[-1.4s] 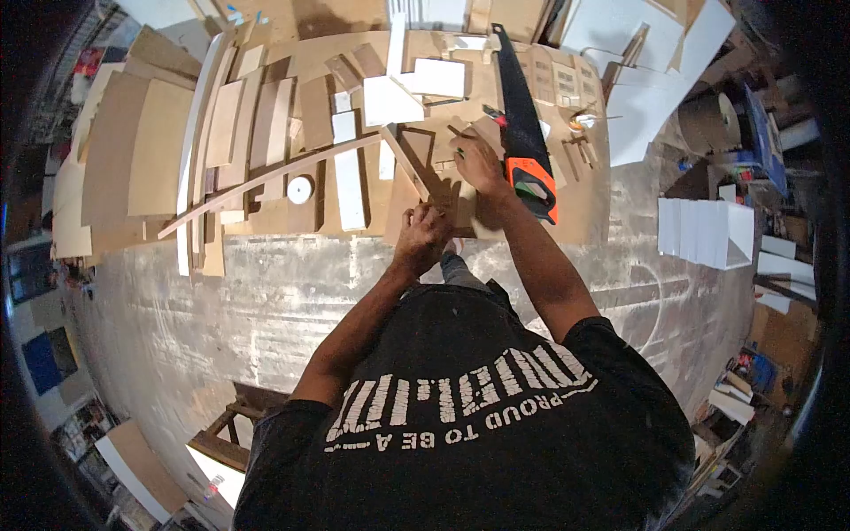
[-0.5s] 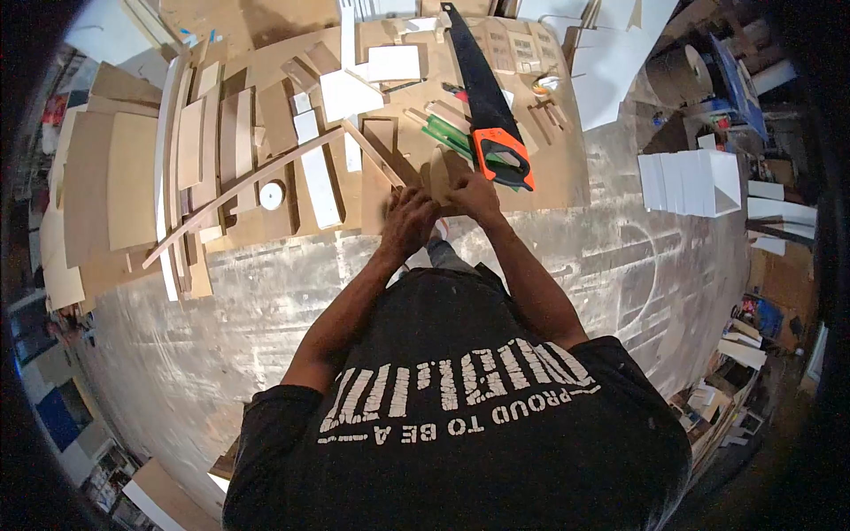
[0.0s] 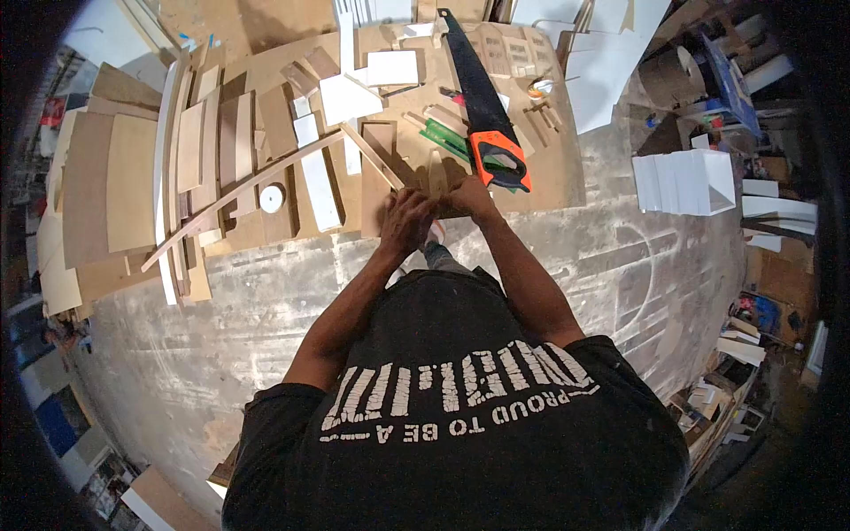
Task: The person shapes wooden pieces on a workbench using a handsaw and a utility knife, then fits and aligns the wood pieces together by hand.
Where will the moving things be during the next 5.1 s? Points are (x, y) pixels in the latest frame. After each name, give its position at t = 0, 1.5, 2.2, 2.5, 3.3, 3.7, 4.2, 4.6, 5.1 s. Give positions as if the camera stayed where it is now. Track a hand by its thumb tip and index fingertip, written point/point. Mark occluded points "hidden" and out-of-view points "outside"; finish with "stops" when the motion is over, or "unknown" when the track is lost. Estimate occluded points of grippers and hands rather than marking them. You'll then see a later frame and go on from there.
small wooden strip: hidden hidden hidden hidden (539, 189) (494, 198) (483, 198) (479, 200) (464, 185)
left hand: (432, 214)/(434, 203) (433, 215)/(432, 209) (433, 212)/(435, 205) (433, 211)/(437, 203) (388, 184)/(389, 164) (406, 161)/(408, 144) (424, 186)/(424, 171) (437, 181)/(437, 175) (450, 189)/(453, 189)
right hand: (438, 198)/(449, 190) (441, 189)/(440, 179) (442, 188)/(440, 178) (441, 187)/(439, 176) (544, 171)/(538, 165) (490, 210)/(494, 207) (485, 206)/(490, 209) (480, 212)/(473, 218) (468, 196)/(461, 199)

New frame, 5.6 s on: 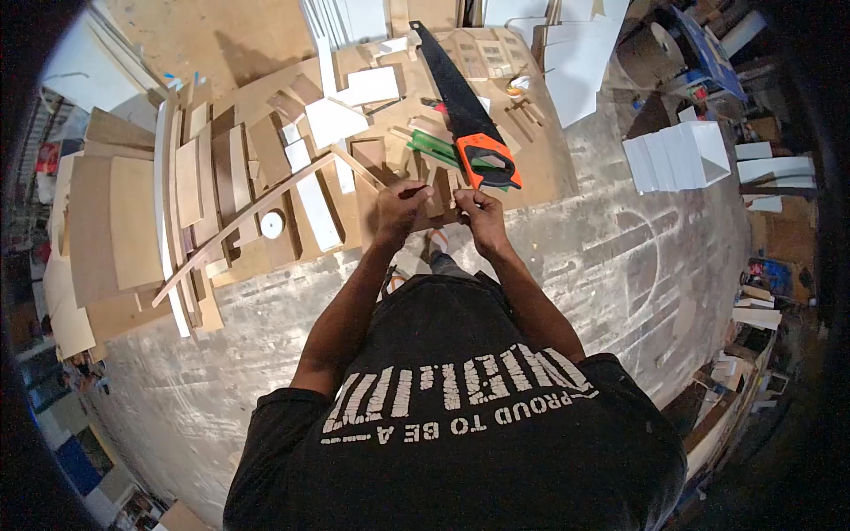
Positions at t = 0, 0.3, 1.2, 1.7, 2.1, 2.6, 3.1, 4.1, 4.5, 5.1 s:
handsaw with orange handle: (466, 112) (466, 112) (466, 112) (466, 112) (466, 112) (466, 112) (466, 112) (464, 111) (500, 124) (647, 277)
small wooden strip: (453, 186) (463, 183) (445, 215) (440, 212) (438, 217) (437, 200) (439, 197) (397, 195) (426, 225) (548, 195)
left hand: (430, 191)/(426, 192) (419, 175)/(407, 164) (428, 217)/(426, 211) (426, 221)/(426, 215) (438, 222)/(431, 216) (429, 209)/(430, 201) (444, 204)/(444, 189) (401, 202)/(406, 190) (439, 225)/(435, 222) (547, 192)/(550, 192)
right hand: (458, 194)/(454, 201) (470, 191)/(463, 200) (459, 209)/(459, 206) (458, 209)/(456, 192) (445, 218)/(444, 209) (450, 205)/(445, 198) (459, 202)/(458, 192) (476, 183)/(476, 157) (517, 196)/(518, 164) (646, 336)/(637, 323)

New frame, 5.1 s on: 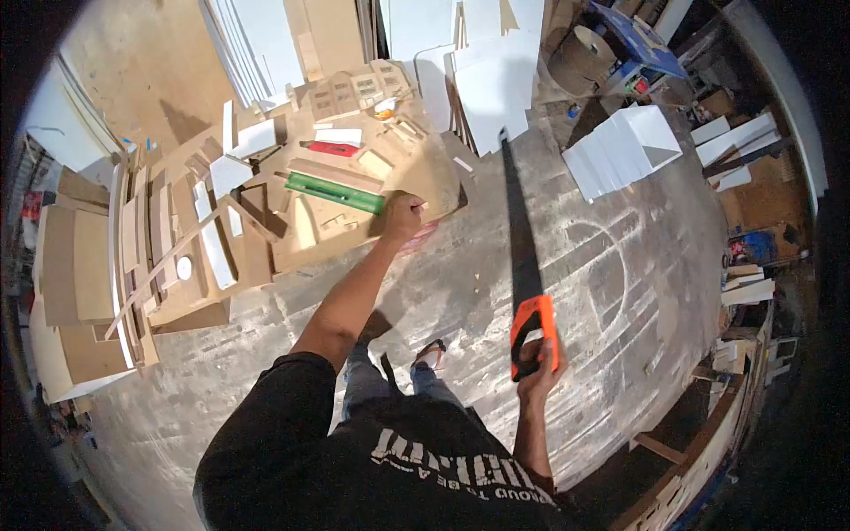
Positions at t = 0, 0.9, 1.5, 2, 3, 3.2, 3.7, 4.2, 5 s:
handsaw with orange handle: (526, 265) (481, 273) (467, 273) (478, 278) (469, 280) (467, 279) (470, 286) (465, 283) (473, 291)
right hand: (550, 340)/(541, 327) (493, 332)/(491, 318) (483, 335)/(485, 321) (486, 338)/(490, 323) (489, 344)/(490, 329) (489, 346)/(490, 331) (492, 352)/(492, 338) (487, 352)/(488, 337) (494, 354)/(494, 341)

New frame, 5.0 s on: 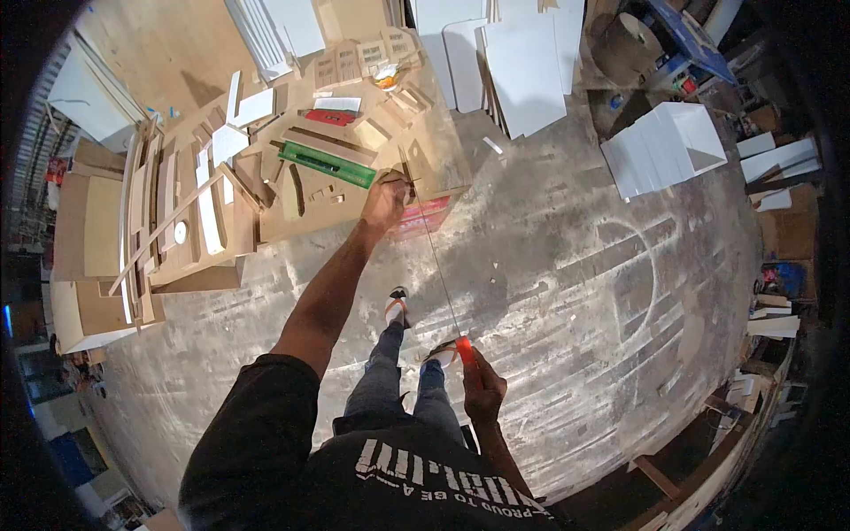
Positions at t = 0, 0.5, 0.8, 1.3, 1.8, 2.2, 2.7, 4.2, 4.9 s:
handsaw with orange handle: (445, 287) (439, 255) (445, 278) (433, 240) (433, 235) (436, 241) (454, 272) (444, 258) (427, 232)
right hand: (469, 363)/(473, 347) (465, 328)/(468, 312) (474, 358)/(477, 341) (460, 309)/(460, 296) (465, 308)/(465, 293) (466, 313)/(466, 301) (486, 343)/(487, 327) (476, 330)/(476, 314) (454, 295)/(457, 278)

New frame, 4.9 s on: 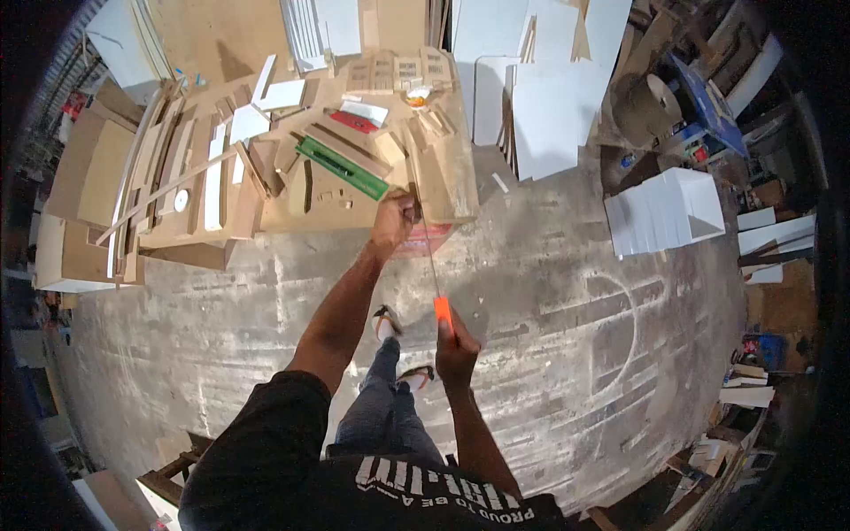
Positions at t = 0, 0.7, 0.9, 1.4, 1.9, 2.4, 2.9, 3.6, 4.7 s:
handsaw with orange handle: (430, 255) (432, 237) (441, 285) (448, 281) (446, 314) (446, 245) (432, 237) (463, 331) (500, 373)
left hand: (408, 212)/(414, 206) (407, 213)/(416, 209) (407, 211)/(416, 206) (410, 210)/(417, 206) (409, 211)/(411, 210) (411, 208)/(415, 203) (408, 209)/(415, 203) (408, 200)/(414, 197) (423, 357)/(421, 354)
right hand: (445, 321)/(450, 305) (455, 311)/(458, 300) (461, 359)/(463, 345) (473, 368)/(477, 352) (465, 390)/(468, 374) (468, 320)/(471, 307) (453, 301)/(455, 287) (488, 417)/(491, 400) (480, 398)/(490, 394)

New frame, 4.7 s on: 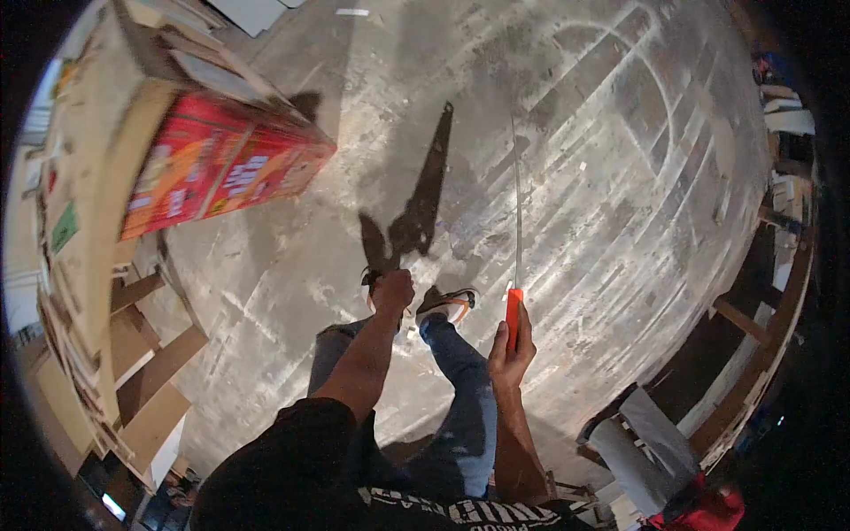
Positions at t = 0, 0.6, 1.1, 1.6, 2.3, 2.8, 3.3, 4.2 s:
handsaw with orange handle: (517, 252) (507, 217) (443, 267) hidden (51, 251) stops
red utility knife: (53, 178) (53, 178) (53, 178) (53, 178) (53, 178) (53, 178) (53, 178) (112, 120)
small wooden strip: hidden hidden hidden (101, 450) hidden hidden (37, 316) (92, 128)
left hand: (410, 280)/(406, 277) (428, 244)/(431, 235) (347, 272)/(353, 262) (100, 453)/(99, 445) unknown
right hand: (507, 322)/(521, 302) (493, 286)/(506, 272) (461, 442)/(487, 415) unknown

